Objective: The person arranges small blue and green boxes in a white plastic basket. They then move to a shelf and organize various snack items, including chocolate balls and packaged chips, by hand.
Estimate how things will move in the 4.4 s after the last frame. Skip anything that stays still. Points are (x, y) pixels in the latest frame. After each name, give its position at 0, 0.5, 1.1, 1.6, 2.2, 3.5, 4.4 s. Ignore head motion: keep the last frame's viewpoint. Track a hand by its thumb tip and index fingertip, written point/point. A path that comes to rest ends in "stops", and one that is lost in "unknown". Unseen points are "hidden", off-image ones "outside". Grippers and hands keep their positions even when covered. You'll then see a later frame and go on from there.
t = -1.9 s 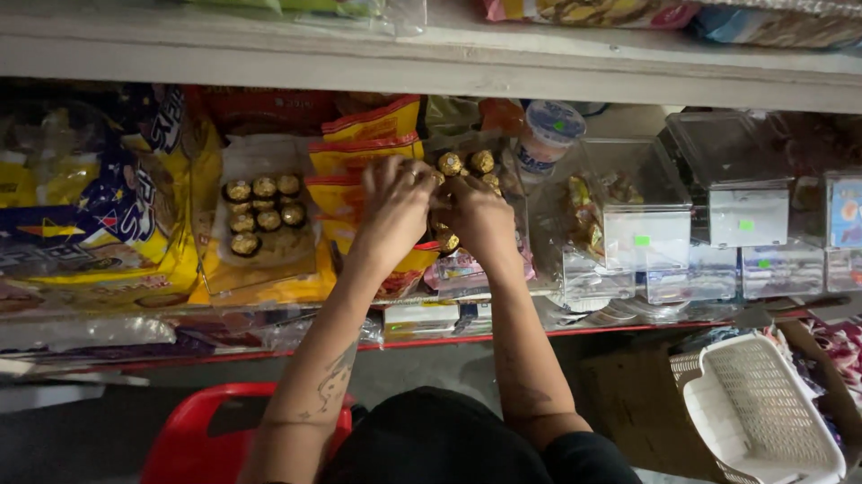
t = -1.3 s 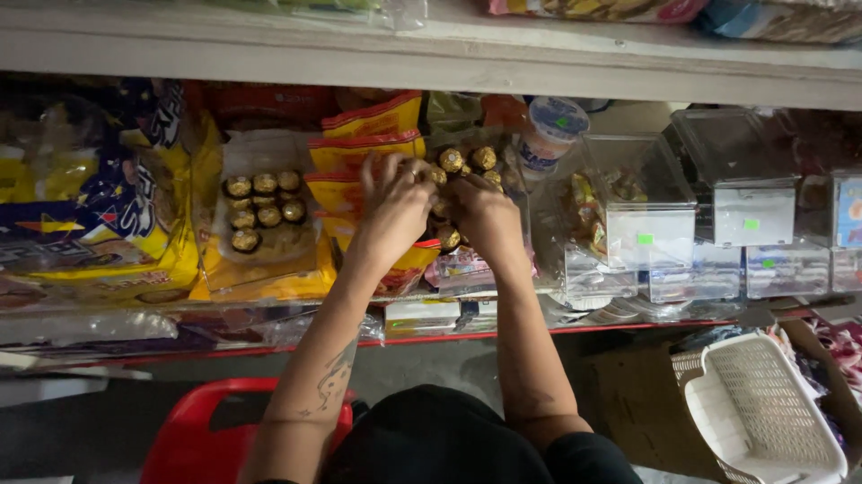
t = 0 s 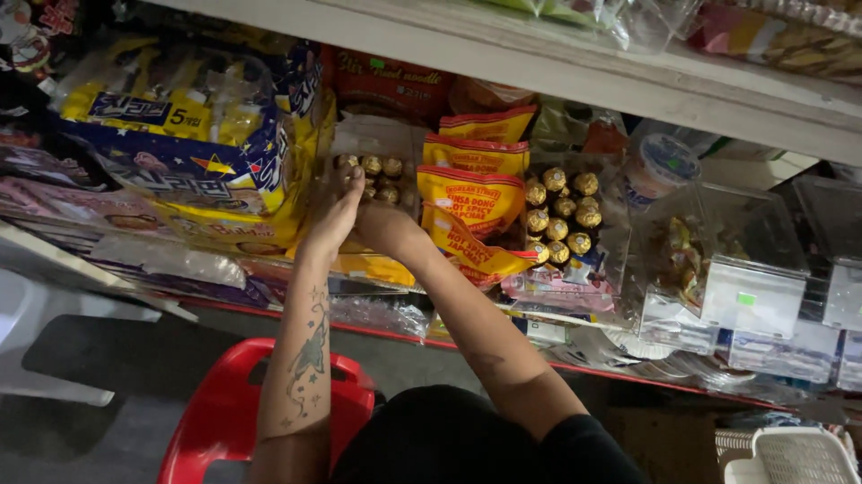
left hand: (357, 172)/(346, 165) (364, 174)/(365, 152) (570, 195)/(581, 168) (547, 207)/(548, 195) (485, 173)/(489, 165) (341, 166)/(355, 158) (593, 201)/(581, 178)
right hand: (351, 229)/(350, 224) (364, 215)/(365, 182) (562, 204)/(572, 181) (553, 216)/(565, 199) (556, 208)/(557, 202) (359, 174)/(367, 151) (592, 191)/(599, 169)

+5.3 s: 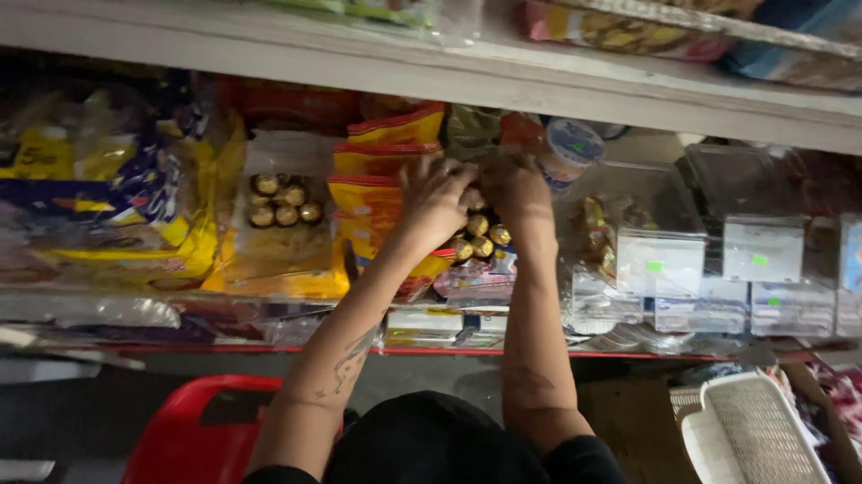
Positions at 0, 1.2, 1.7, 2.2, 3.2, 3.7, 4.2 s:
left hand: (474, 197)/(473, 172) (244, 175)/(249, 166) (354, 175)/(365, 194) (473, 247)/(480, 248) (274, 170)/(264, 140) (206, 182)/(242, 174) (223, 190)/(251, 179)
right hand: (491, 180)/(493, 168) (269, 193)/(274, 183) (380, 175)/(379, 157) (499, 248)/(503, 232) (413, 227)/(403, 209) (244, 202)/(234, 170) (245, 204)/(239, 170)

